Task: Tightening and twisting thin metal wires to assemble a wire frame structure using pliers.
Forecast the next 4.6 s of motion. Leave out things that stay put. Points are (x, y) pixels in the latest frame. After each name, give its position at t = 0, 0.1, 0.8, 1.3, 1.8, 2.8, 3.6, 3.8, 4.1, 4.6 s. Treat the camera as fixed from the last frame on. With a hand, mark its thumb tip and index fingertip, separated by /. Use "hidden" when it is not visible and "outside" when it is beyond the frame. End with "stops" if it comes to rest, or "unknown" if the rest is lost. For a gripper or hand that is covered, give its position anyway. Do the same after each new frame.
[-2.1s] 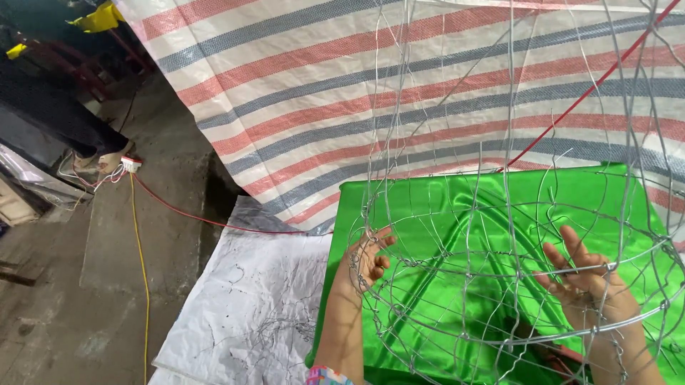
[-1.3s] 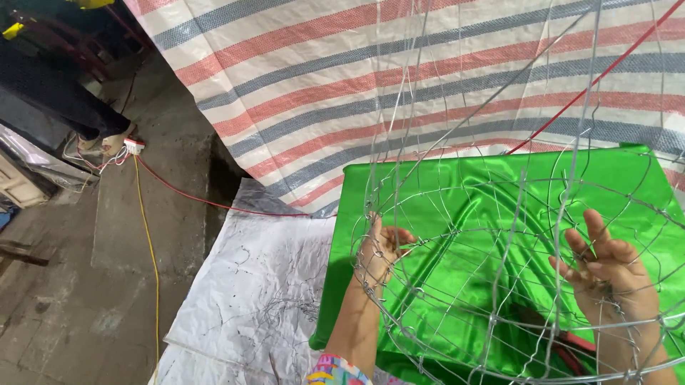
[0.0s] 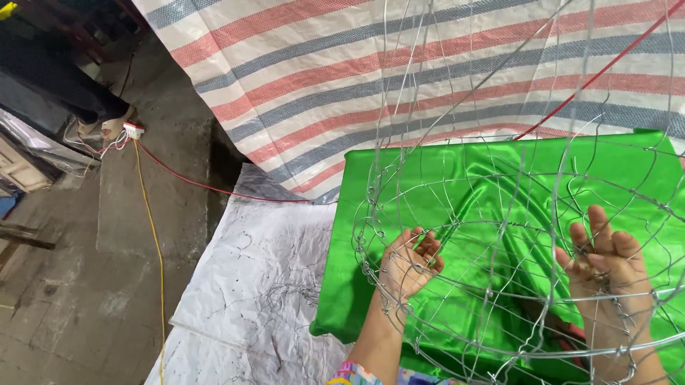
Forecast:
wire frame basket: (514, 241) (514, 241) (517, 244) (537, 228) (523, 228) (523, 239) (519, 242) (518, 242) (513, 247) (511, 247)
left hand: (408, 230)/(420, 231) (408, 228)/(422, 231) (413, 225)/(425, 238) (389, 221)/(417, 230) (390, 220)/(430, 217) (389, 223)/(418, 229) (387, 230)/(413, 234) (379, 232)/(414, 234) (396, 236)/(412, 237) (393, 241)/(405, 247)
right hand: (587, 261)/(620, 236) (589, 263)/(622, 236) (592, 265)/(624, 237) (604, 257)/(628, 244) (599, 264)/(638, 237) (599, 264)/(639, 239) (602, 267)/(639, 238) (602, 266)/(640, 239) (601, 265)/(638, 234) (595, 269)/(633, 239)

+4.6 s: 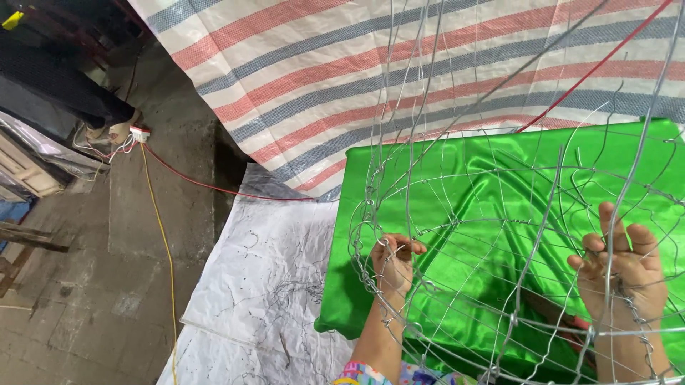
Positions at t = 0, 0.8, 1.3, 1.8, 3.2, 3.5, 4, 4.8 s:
wire frame basket: (512, 241) (520, 247) (516, 253) (512, 249) (502, 254) stops
left hand: (394, 237)/(406, 243) (379, 232)/(394, 227) (374, 235)/(390, 256) (370, 234)/(386, 255) (373, 250)/(390, 261) (369, 245)/(384, 268) (380, 249)/(393, 261) (362, 219)/(378, 239)
right hand: (598, 261)/(636, 229) (592, 265)/(627, 234) (582, 271)/(617, 239) (599, 270)/(630, 234) (586, 266)/(619, 237) (584, 269)/(613, 237) (589, 268)/(622, 238) (589, 269)/(620, 238)

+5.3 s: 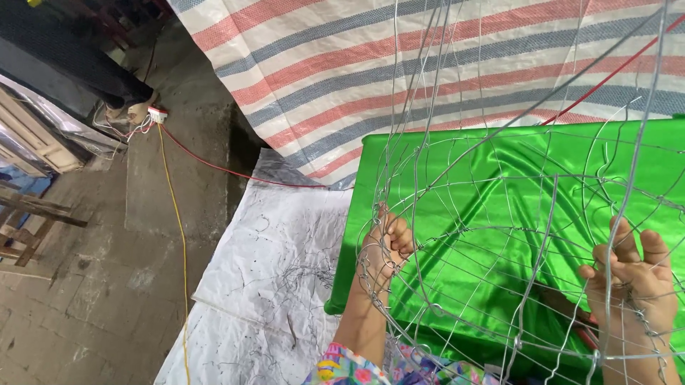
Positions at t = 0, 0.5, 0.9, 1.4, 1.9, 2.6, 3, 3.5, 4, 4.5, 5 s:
wire frame basket: (519, 248) (519, 248) (520, 249) (525, 246) (523, 244) (518, 239) (524, 240) (510, 219) (509, 202) (492, 185) (494, 186)
left hand: (382, 206)/(387, 232) (381, 210)/(383, 238) (382, 212)/(386, 237) (393, 247)/(405, 246) (377, 246)/(418, 235) (421, 239)/(424, 244) (407, 245)/(429, 232) (371, 227)/(410, 209) (368, 220)/(395, 200) (361, 218)/(382, 193) (364, 213)/(383, 185)
right hand: (608, 266)/(648, 235) (610, 270)/(648, 236) (612, 269)/(650, 235) (610, 266)/(645, 237) (603, 265)/(639, 239) (588, 263)/(625, 236) (600, 260)/(642, 236) (587, 236)/(614, 207) (581, 218)/(561, 214) (557, 248)/(538, 234) (595, 252)/(556, 242)

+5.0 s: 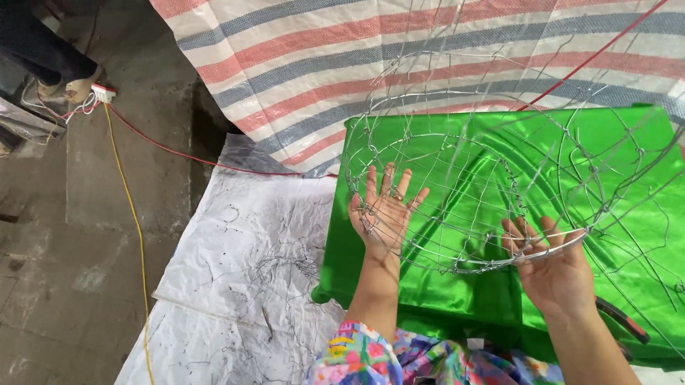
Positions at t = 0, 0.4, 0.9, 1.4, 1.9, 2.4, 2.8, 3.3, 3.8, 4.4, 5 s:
wire frame basket: (487, 166) (477, 161) (485, 162) (491, 165) (489, 172) (483, 183) (504, 164) (491, 169) (487, 171) (496, 172) (490, 177)
left hand: (356, 195)/(374, 166) (354, 202)/(365, 170) (353, 205)/(362, 172) (354, 210)/(365, 171) (354, 223)/(385, 182) (382, 205)/(411, 176) (339, 226)/(372, 195) (392, 225)/(382, 204) (410, 221)/(398, 204) (421, 221)/(432, 203) (425, 226)/(429, 225)
right hand: (581, 226)/(540, 219) (476, 271)/(462, 267) (465, 271)/(453, 259) (476, 251)/(468, 232) (477, 257)/(471, 236) (473, 263)/(469, 240) (504, 250)/(501, 224) (505, 250)/(499, 229) (512, 245)/(509, 229) (569, 260)/(561, 251) (481, 269)/(484, 250)

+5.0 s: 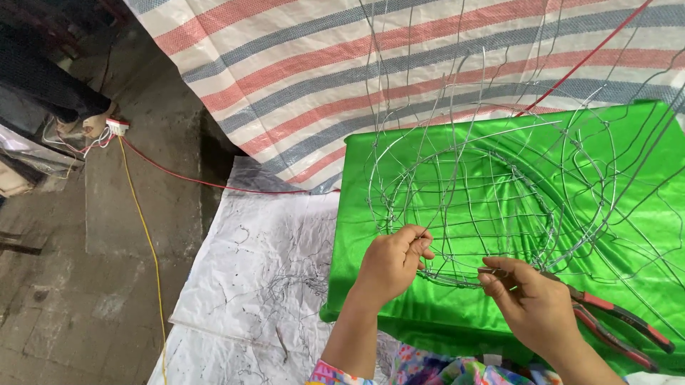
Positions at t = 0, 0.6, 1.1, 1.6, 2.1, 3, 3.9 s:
left hand: (424, 241)/(429, 239) (402, 268)/(400, 257) (414, 264)/(416, 260) (417, 254)/(423, 241) (413, 254)/(421, 244) (402, 277)/(401, 267) (396, 263)/(392, 252)
right hand: (486, 281)/(489, 261) (498, 282)/(488, 249) (492, 279)/(482, 256) (490, 280)/(477, 260) (487, 280)/(475, 259) (571, 301)/(573, 272) unknown

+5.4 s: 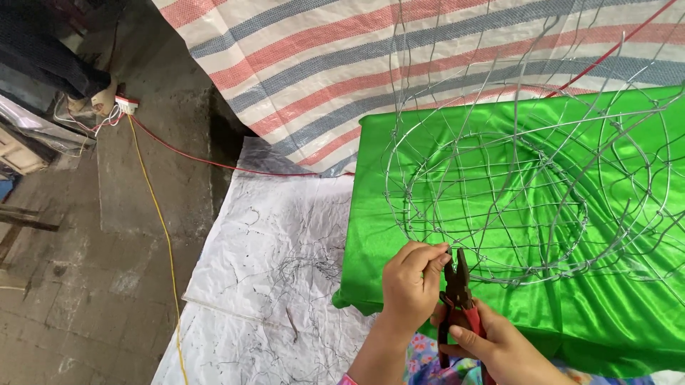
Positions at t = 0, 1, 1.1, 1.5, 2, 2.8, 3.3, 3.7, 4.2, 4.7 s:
wire frame basket: (508, 184) (516, 182) (517, 184) (517, 185) (526, 188) stops
red-handled pliers: (461, 310) (471, 304) (472, 304) (467, 307) (487, 316) (493, 322) (492, 321) (499, 337) (554, 357) (530, 333)
left hand: (446, 254)/(447, 246) (448, 255)/(448, 248) (449, 256)/(447, 249) (452, 257)/(450, 251) (473, 277)/(473, 270) (473, 276)/(473, 269) (472, 276)/(470, 268) (470, 274)/(470, 265) (498, 303)/(493, 286) (501, 291)/(500, 282)
right hand: (452, 324)/(438, 303) (457, 317)/(453, 311) (460, 315)/(451, 303) (454, 316)/(447, 312) (472, 328)/(467, 314) (475, 325)/(465, 315) (474, 327)/(467, 317) (490, 373)/(471, 330) outside/(520, 342) (512, 357)/(504, 324)

